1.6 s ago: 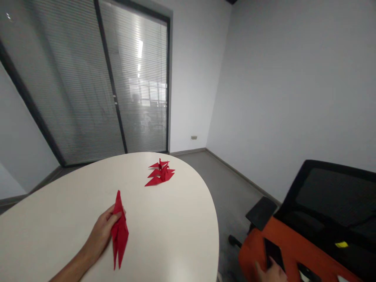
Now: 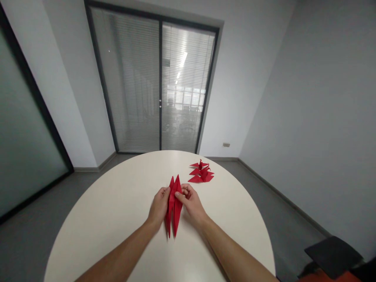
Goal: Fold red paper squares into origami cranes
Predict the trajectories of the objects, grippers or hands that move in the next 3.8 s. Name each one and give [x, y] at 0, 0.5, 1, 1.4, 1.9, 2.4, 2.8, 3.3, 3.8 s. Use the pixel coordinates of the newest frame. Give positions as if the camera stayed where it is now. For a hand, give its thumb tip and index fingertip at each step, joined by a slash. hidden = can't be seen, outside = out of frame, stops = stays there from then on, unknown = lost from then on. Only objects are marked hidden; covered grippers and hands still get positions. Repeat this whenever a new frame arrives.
red origami paper sheet: [175, 206] [175, 204] [179, 199] [178, 198] [178, 196] [180, 189] [183, 183] [184, 196] [180, 195]
left hand: [171, 187]/[173, 193] [170, 189]/[169, 191] [171, 188]/[169, 191] [169, 188]/[164, 183] [163, 183]/[162, 182] [171, 188]/[165, 184] [170, 187]/[172, 203] [170, 194]/[176, 180] [166, 194]/[164, 183]
right hand: [177, 191]/[178, 189] [178, 193]/[177, 189] [186, 184]/[187, 188] [192, 182]/[189, 186] [188, 184]/[187, 184] [187, 186]/[188, 178] [190, 183]/[191, 175] [187, 185]/[189, 176] [189, 184]/[190, 173]

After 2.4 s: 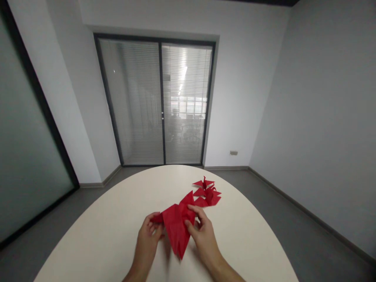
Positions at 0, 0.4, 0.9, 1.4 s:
red origami paper sheet: [178, 222] [180, 216] [180, 236] [176, 235]
left hand: [166, 221]/[161, 214] [164, 223]/[168, 242] [165, 232]/[171, 213] [159, 232]/[157, 217]

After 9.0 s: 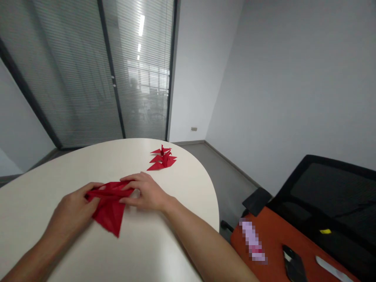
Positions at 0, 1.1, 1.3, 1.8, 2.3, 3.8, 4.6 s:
red origami paper sheet: [110, 202] [128, 195] [130, 195] [122, 190] [126, 191] [129, 184] [130, 206]
left hand: [101, 191]/[104, 189] [115, 190]/[120, 188] [122, 192]/[125, 183] [112, 185]/[111, 184] [117, 188]/[118, 187] [108, 184]/[108, 189] [124, 205]/[124, 190]
right hand: [119, 210]/[118, 194] [142, 169]/[142, 174] [138, 171]/[137, 176] [135, 172]/[141, 173] [137, 172]/[136, 173] [145, 167]/[143, 169] [138, 185]/[139, 169]

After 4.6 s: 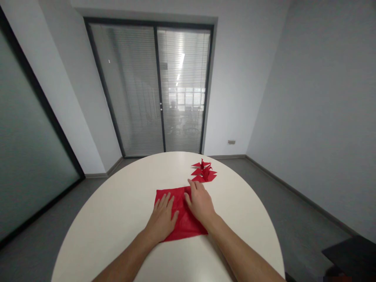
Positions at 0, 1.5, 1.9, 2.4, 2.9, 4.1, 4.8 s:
red origami paper sheet: [180, 213] [184, 227] stops
red paper crane: [205, 178] [181, 198] [185, 201] [186, 198] [181, 200] [179, 199] [184, 209]
left hand: [176, 211]/[175, 197] [178, 203]/[179, 192] [182, 201]/[182, 194] [182, 198]/[181, 197] [180, 196]/[178, 196] [176, 193]/[172, 195] [185, 203]/[184, 201]
right hand: [187, 195]/[188, 181] [178, 195]/[182, 193] [186, 192]/[187, 190] [189, 192]/[189, 188] [180, 202]/[184, 191] [179, 206]/[181, 197] [185, 192]/[187, 181]

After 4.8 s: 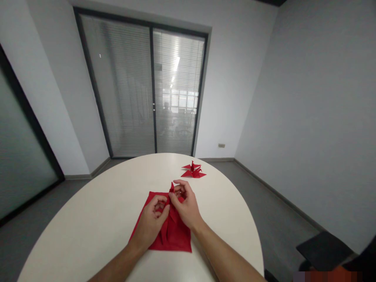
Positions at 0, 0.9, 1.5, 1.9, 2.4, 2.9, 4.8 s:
red paper crane: [169, 210] [164, 211] [166, 203] [165, 203] [163, 200] [167, 193] [160, 208]
left hand: [170, 205]/[169, 202] [165, 198]/[163, 200] [162, 195]/[163, 195] [162, 195]/[159, 195] [160, 196]/[163, 191] [162, 197]/[161, 195] [154, 193]/[154, 188]
right hand: [171, 193]/[174, 182] [168, 198]/[168, 189] [167, 198]/[168, 193] [175, 191]/[172, 192] [173, 191]/[170, 190] [177, 188]/[175, 188] [173, 189]/[172, 180]

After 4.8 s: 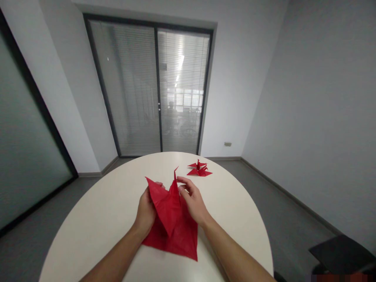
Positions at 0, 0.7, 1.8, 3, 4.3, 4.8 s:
red paper crane: [166, 205] [164, 205] [174, 199] [174, 196] [173, 188] [172, 187]
left hand: [161, 190]/[160, 186] [160, 192]/[158, 185] [169, 205]/[171, 189] [164, 197]/[168, 192] [154, 195]/[160, 186] [154, 188]/[155, 183]
right hand: [179, 187]/[178, 178] [179, 188]/[176, 187] [180, 186]/[182, 182] [185, 181]/[182, 187] [186, 181]/[187, 184] [188, 178]/[190, 180]

